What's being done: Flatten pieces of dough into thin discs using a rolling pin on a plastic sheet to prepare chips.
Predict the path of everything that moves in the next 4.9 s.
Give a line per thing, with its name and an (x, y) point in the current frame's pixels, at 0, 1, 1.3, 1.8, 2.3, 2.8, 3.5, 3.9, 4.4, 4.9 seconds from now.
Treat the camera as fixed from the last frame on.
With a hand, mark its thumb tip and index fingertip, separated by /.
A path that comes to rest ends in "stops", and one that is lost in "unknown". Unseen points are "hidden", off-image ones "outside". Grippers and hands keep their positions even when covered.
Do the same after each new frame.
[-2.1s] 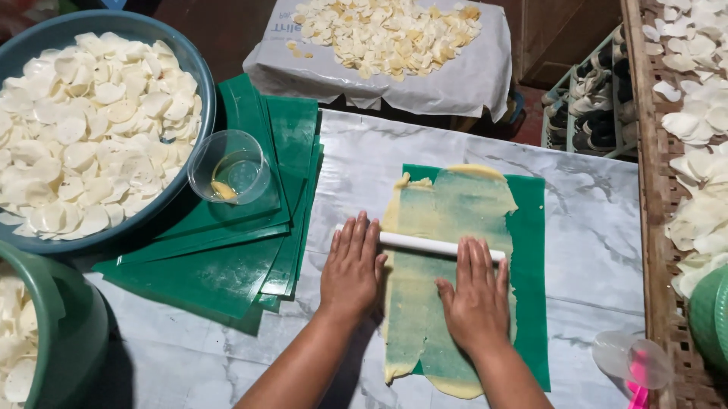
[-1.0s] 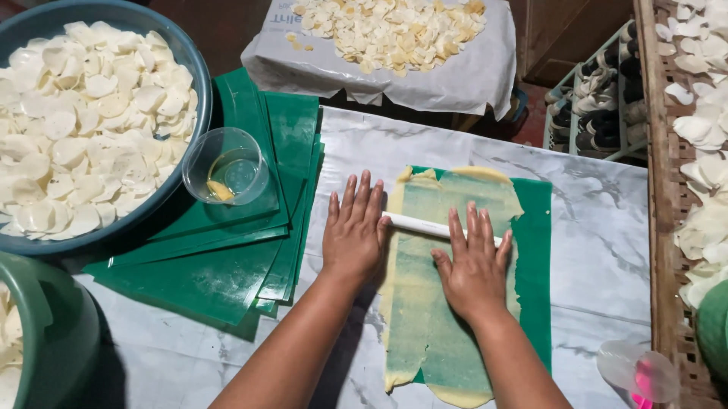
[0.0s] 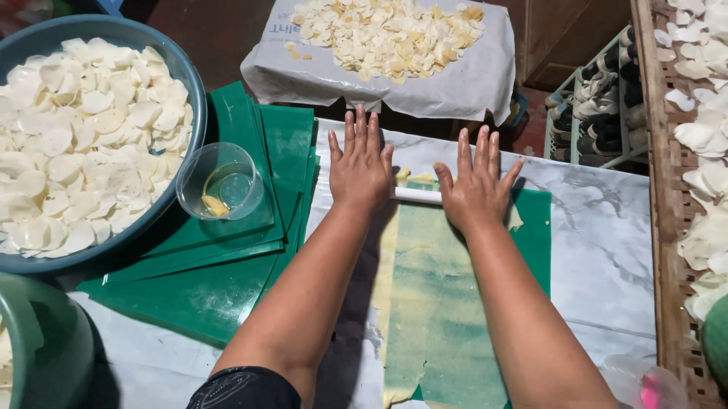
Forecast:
white rolling pin: (421, 195) (414, 246) (416, 258) (418, 204) (421, 197) (414, 229) (434, 288) (430, 309) (433, 328) (431, 340)
left hand: (392, 146)/(373, 116) (376, 252)/(369, 222) (383, 263)/(370, 227) (388, 167)/(377, 139) (393, 147)/(377, 117) (383, 223)/(374, 192) (407, 227)/(391, 188) (393, 283)/(386, 243) (394, 279)/(375, 238) (393, 318)/(383, 277)
right hand: (436, 165)/(464, 132) (436, 286)/(446, 249) (429, 280)/(452, 244) (440, 176)/(461, 143) (442, 156)/(471, 126) (438, 241)/(444, 207) (471, 252)/(495, 220) (464, 298)/(474, 264) (476, 289)/(498, 257) (470, 318)/(477, 283)

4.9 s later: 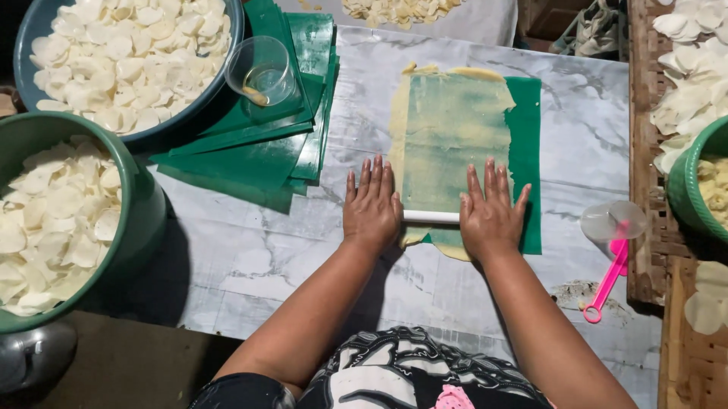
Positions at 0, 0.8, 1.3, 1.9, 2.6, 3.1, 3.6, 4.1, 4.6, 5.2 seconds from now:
white rolling pin: (431, 217) (422, 253) (451, 226) (462, 193) (452, 184) (459, 156) (458, 130) (459, 109) (461, 86) (463, 64)
left hand: (398, 195)/(388, 164) (370, 266)/(382, 236) (413, 224)/(411, 206) (440, 170)/(426, 143) (438, 185)/(423, 155) (442, 130)/(430, 95) (452, 105)/(435, 82) (448, 102)/(431, 77) (451, 46)/(428, 17) (450, 72)/(435, 74)
right hand: (464, 197)/(470, 168) (460, 273)/(458, 249) (499, 243)/(493, 220) (484, 177)/(505, 148) (468, 194)/(497, 160) (481, 135)/(502, 104) (462, 108)/(485, 71) (469, 116)/(502, 81) (481, 40)/(504, 14) (547, 209)/(540, 189)

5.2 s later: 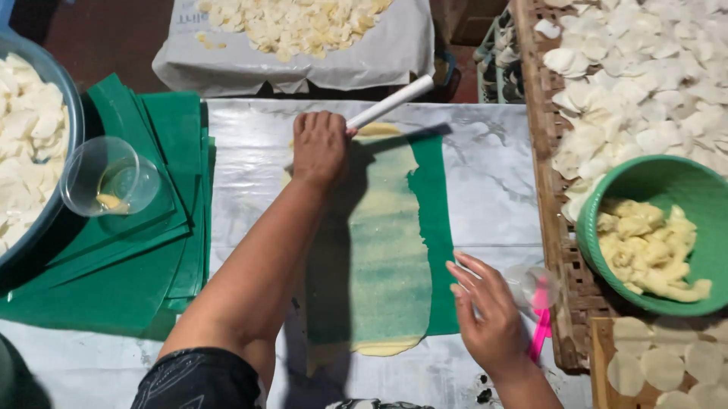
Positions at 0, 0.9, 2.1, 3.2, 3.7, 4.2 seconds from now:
white rolling pin: (366, 117) (359, 254) (361, 277) (360, 281) (366, 288) (367, 286)
small lump of yellow dough: hidden hidden hidden (676, 230) (696, 238) (647, 243)
left hand: (354, 128)/(339, 130) (346, 287)/(332, 261) (353, 314)/(343, 289) (353, 320)/(345, 298) (358, 324)/(350, 300) (359, 323)/(351, 298)
right hand: (459, 287)/(449, 265) (658, 265)/(673, 250) (655, 243)/(654, 239) (687, 238)/(674, 221) outside/(726, 218) (660, 242)/(643, 223)

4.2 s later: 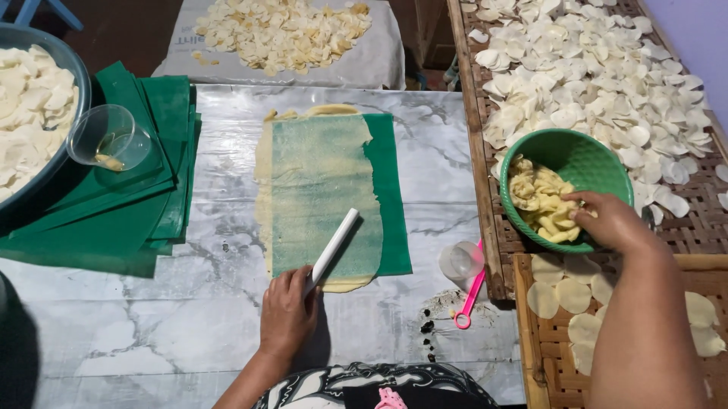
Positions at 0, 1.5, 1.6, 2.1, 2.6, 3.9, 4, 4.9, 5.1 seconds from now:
white rolling pin: (325, 258) (324, 261) (325, 259) (324, 268) (323, 266) (335, 295) (333, 293) (372, 215) (375, 217)
small lump of yellow dough: (564, 216) (499, 211) (476, 214) (395, 218) (392, 220) (391, 228) stops
small clear plastic cutter cup: (462, 262) (462, 262) (462, 262) (462, 262) (462, 262) (200, 242) (192, 249) stops
left hand: (317, 291)/(310, 268) (317, 291)/(308, 269) (318, 291)/(308, 269) (309, 310)/(298, 286) (301, 314)/(293, 300) (301, 340)/(294, 330) (301, 341)/(288, 337) (359, 216)/(361, 207) (367, 219)/(365, 194)
right hand: (574, 215)/(563, 201) (513, 186)/(501, 190) (488, 174)/(469, 205) (387, 229)/(405, 218) (385, 231)/(405, 210) (211, 264)/(180, 220) (202, 278)/(175, 216) (401, 219)/(420, 219) (405, 227)/(420, 196)

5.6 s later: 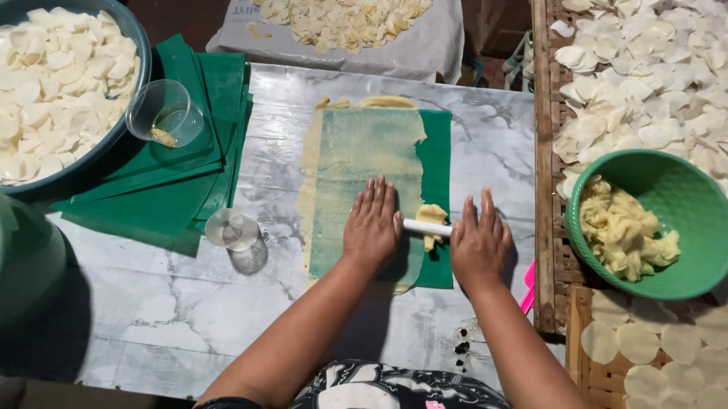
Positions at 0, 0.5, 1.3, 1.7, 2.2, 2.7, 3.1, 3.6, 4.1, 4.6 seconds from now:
white rolling pin: (417, 226) (418, 227) (416, 240) (416, 243) (421, 244) (419, 233) (409, 254) (448, 220) (425, 255) (420, 246)
left hand: (401, 214)/(391, 186) (405, 216)/(397, 186) (391, 237)/(391, 222) (399, 228)/(388, 203) (403, 228)/(395, 198) (397, 208)/(387, 178) (401, 271)/(398, 240) (415, 255)/(413, 247) (394, 236)/(385, 205) (394, 224)/(382, 194)
right hand: (457, 222)/(468, 199) (452, 223)/(473, 200) (455, 259)/(461, 234) (446, 231)/(466, 207) (452, 234)/(473, 211) (451, 209)/(469, 183) (448, 275)/(452, 255) (484, 259)/(486, 245) (456, 263)/(464, 233) (452, 240)/(463, 209)

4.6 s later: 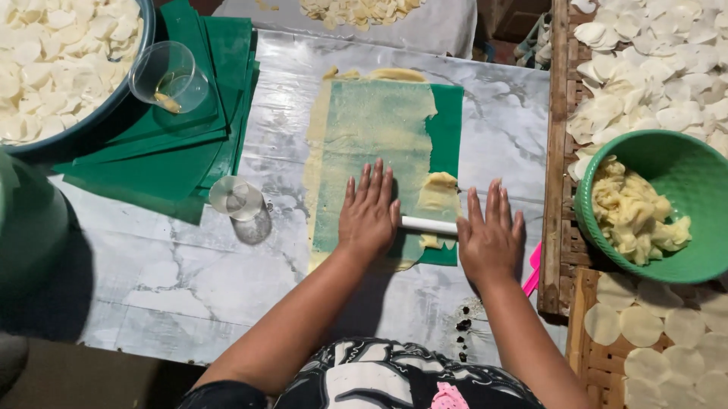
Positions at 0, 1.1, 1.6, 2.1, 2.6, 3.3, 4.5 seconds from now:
white rolling pin: (425, 225) (425, 238) (429, 216) (427, 231) (429, 229) (426, 232) (425, 207)
right hand: (458, 220)/(472, 190) (454, 222)/(467, 193) (455, 234)/(463, 211) (457, 220)/(471, 193) (457, 211)/(473, 184) (454, 226)/(475, 197) (452, 199)/(478, 170)

